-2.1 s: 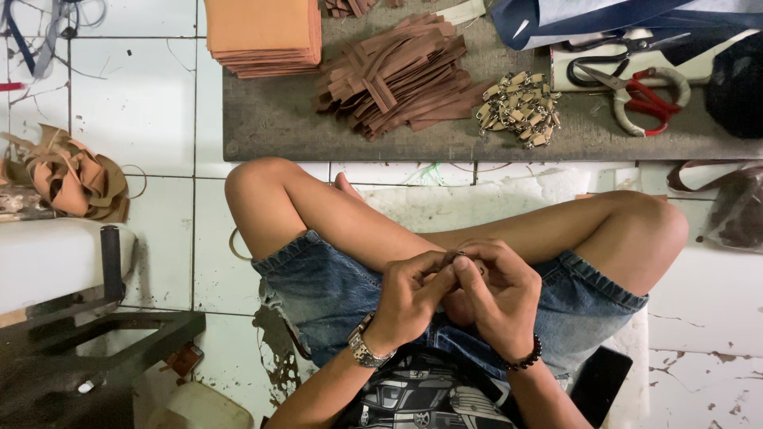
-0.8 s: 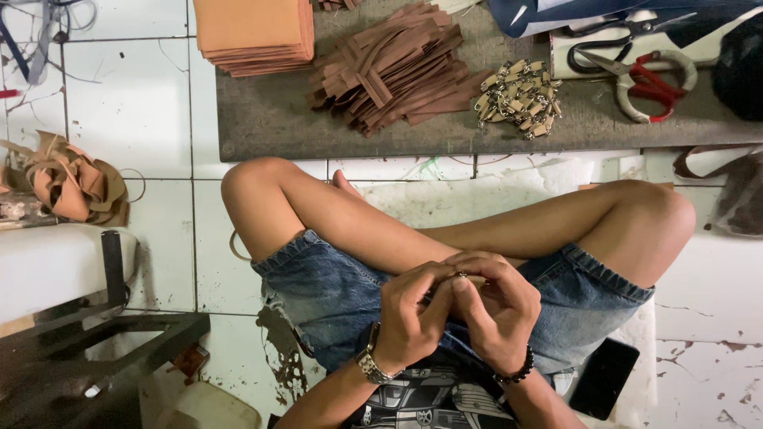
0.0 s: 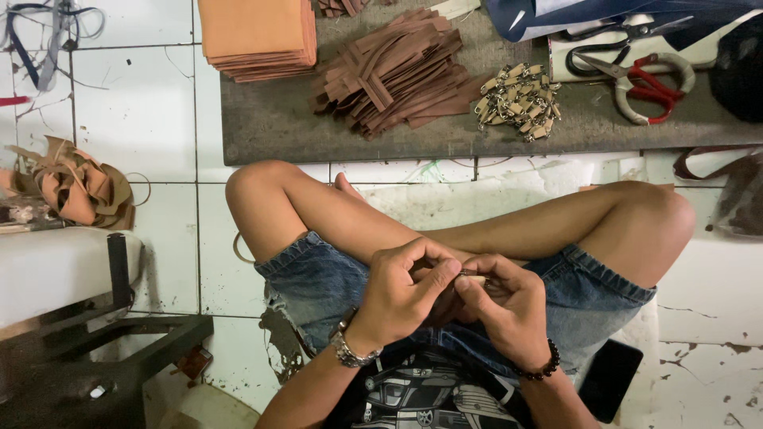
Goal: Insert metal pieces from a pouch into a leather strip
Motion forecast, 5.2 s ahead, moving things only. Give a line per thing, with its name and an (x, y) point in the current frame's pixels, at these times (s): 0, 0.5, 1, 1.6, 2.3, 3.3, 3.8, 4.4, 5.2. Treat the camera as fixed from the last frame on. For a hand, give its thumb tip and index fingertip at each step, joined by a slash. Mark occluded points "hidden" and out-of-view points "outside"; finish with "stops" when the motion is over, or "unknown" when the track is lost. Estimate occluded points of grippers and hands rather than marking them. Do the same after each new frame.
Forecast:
brown zipper strip: (453, 276) (448, 277) (455, 251) (450, 245) (474, 237) (448, 256) (449, 252) (448, 228) (482, 263)
metal zipper slider with pull tab: (472, 279) (470, 279) (452, 252) (450, 249) (450, 254) (447, 243) (436, 238) (439, 235) (449, 258)
left hand: (457, 264)/(449, 271) (455, 263)/(451, 267) (445, 236)/(445, 241) (438, 238)/(440, 238) (438, 241)/(440, 246) (434, 235)/(453, 222) (426, 219)/(439, 217) (432, 222)/(434, 216) (437, 265)/(446, 276)
right hand: (460, 279)/(464, 280) (455, 281)/(463, 283) (454, 260)/(471, 285) (450, 255)/(465, 253) (451, 260)/(455, 261) (475, 252)/(471, 256) (459, 263)/(462, 251) (438, 260)/(453, 246) (492, 270)/(487, 270)

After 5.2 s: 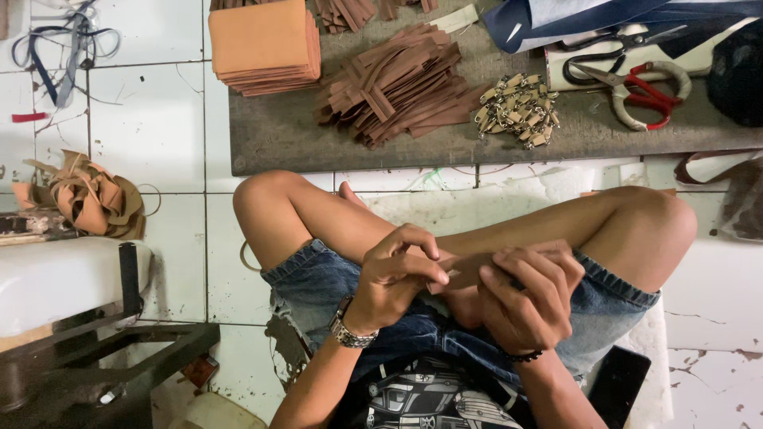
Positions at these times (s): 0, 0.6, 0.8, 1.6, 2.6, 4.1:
brown zipper strip: (479, 266) (464, 284) (458, 278) (448, 268) (425, 217) (234, 51)
metal zipper slider with pull tab: (448, 261) (458, 283) (454, 273) (439, 275) (426, 231) (242, 39)
left hand: (436, 268)/(444, 278) (442, 286)/(447, 281) (451, 257)/(449, 257) (439, 223)/(442, 226) (405, 189)/(419, 181) (216, 20)/(208, 8)
right hand: (488, 272)/(485, 272) (483, 274)/(478, 279) (467, 283)/(460, 263) (450, 256)/(451, 266) (455, 243)/(454, 232) (452, 171)/(445, 164)

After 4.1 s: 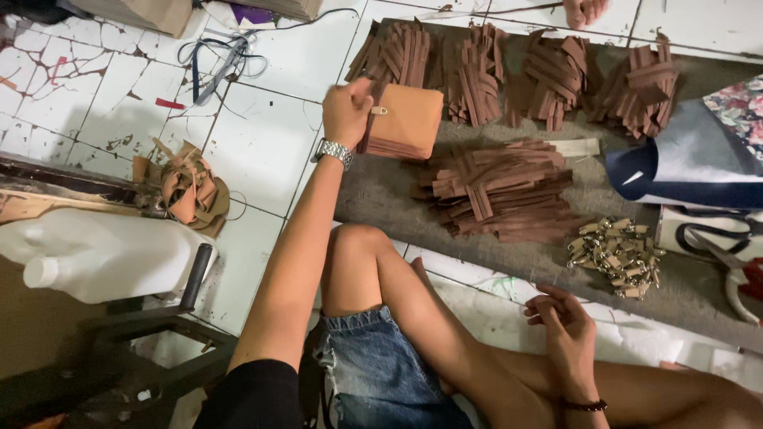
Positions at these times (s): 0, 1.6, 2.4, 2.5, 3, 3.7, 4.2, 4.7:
brown zipper strip: (367, 117) (392, 261) (347, 104) (346, 100) (353, 104) (362, 105) (370, 112) (370, 112)
metal zipper slider with pull tab: (378, 110) (402, 256) (326, 102) (327, 98) (340, 101) (362, 104) (380, 103) (380, 103)
left hand: (367, 95)/(364, 83) outside (358, 134)/(363, 144) (359, 133)/(365, 144) (363, 133)/(366, 144) (359, 133)/(366, 143) (337, 163)/(347, 163) (359, 158)/(362, 155)
right hand: (542, 302)/(535, 291) (547, 314)/(540, 305) (373, 121)/(374, 105) (371, 116)/(375, 105) (363, 108)/(372, 105) (361, 104)/(371, 101) (376, 113)/(376, 98) (493, 322)/(490, 312)

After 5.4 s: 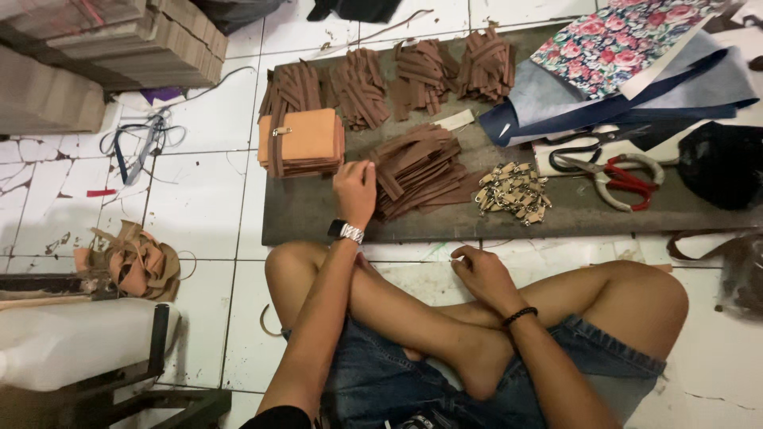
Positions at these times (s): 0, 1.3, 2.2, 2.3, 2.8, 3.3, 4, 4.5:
brown zipper strip: hidden (446, 234) (462, 260) (463, 257) (463, 260) (459, 257) stops
left hand: (371, 166)/(370, 166) (445, 227)/(444, 227) (463, 244)/(459, 244) (462, 241)/(461, 239) stops
right hand: (457, 265)/(454, 259) (445, 258)/(452, 261) (473, 244)/(474, 240) (471, 246)/(472, 243) (470, 247)/(472, 241) (466, 243)/(467, 239) stops

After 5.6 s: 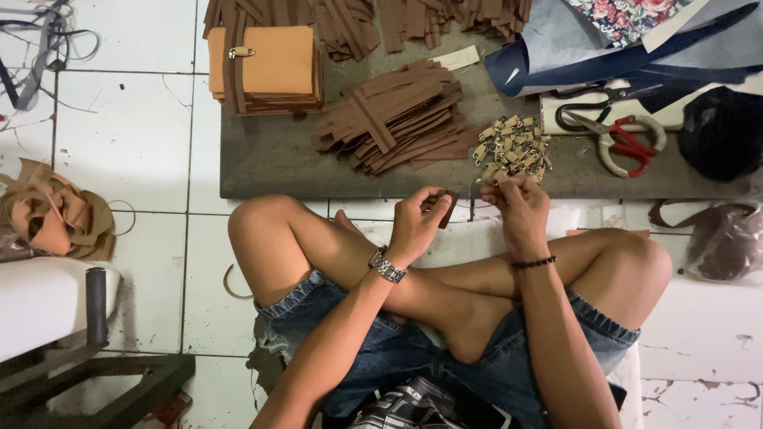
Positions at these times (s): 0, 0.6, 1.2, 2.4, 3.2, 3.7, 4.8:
brown zipper strip: (446, 209) (448, 220) (449, 260) (459, 292) (453, 292) stops
metal zipper slider with pull tab: (496, 182) (502, 204) (490, 252) (478, 288) (473, 290) (471, 290) (474, 281)
left hand: (446, 198)/(447, 194) (451, 212)/(449, 208) (451, 252)/(452, 251) (474, 295)/(470, 291) (471, 296)/(462, 293) (466, 294)/(464, 295) (465, 279)/(468, 282)
right hand: (501, 178)/(501, 185) (499, 212)/(501, 195) (496, 257)/(484, 239) (487, 290)/(484, 278) (482, 293)/(479, 286) (477, 295)/(473, 290) (485, 285)/(482, 276)

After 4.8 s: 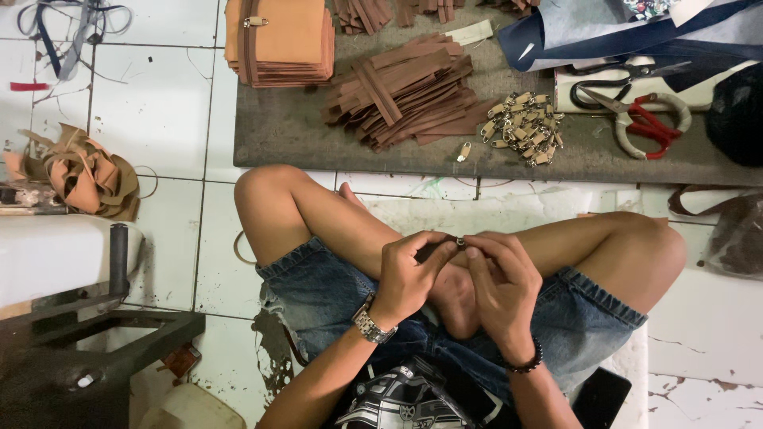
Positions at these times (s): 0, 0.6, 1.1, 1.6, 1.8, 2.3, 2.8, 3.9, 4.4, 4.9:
brown zipper strip: (439, 247) (442, 246) (446, 249) (450, 254) (442, 228) (439, 221) (445, 258) (450, 256) stops
metal zipper slider with pull tab: (460, 241) (466, 242) (467, 248) (471, 250) (465, 253) (459, 258) (469, 261) (467, 269) (467, 261) (467, 258)
left hand: (452, 240)/(455, 243) (453, 240)/(455, 241) (450, 242)/(454, 242) (443, 242)/(445, 243) (447, 246)/(447, 249) (432, 262)/(442, 261) (456, 267)/(454, 259) (461, 265)/(458, 270) (463, 259)/(465, 261) (463, 256)/(467, 253)
right hand: (471, 246)/(468, 236) (466, 249)/(469, 240) (467, 249)/(469, 244) (471, 253)/(472, 247) (468, 256)/(470, 249) (466, 263)/(466, 260) (468, 268)/(467, 258) (470, 255)/(467, 251) (469, 250)/(464, 243) (475, 249)/(465, 242)

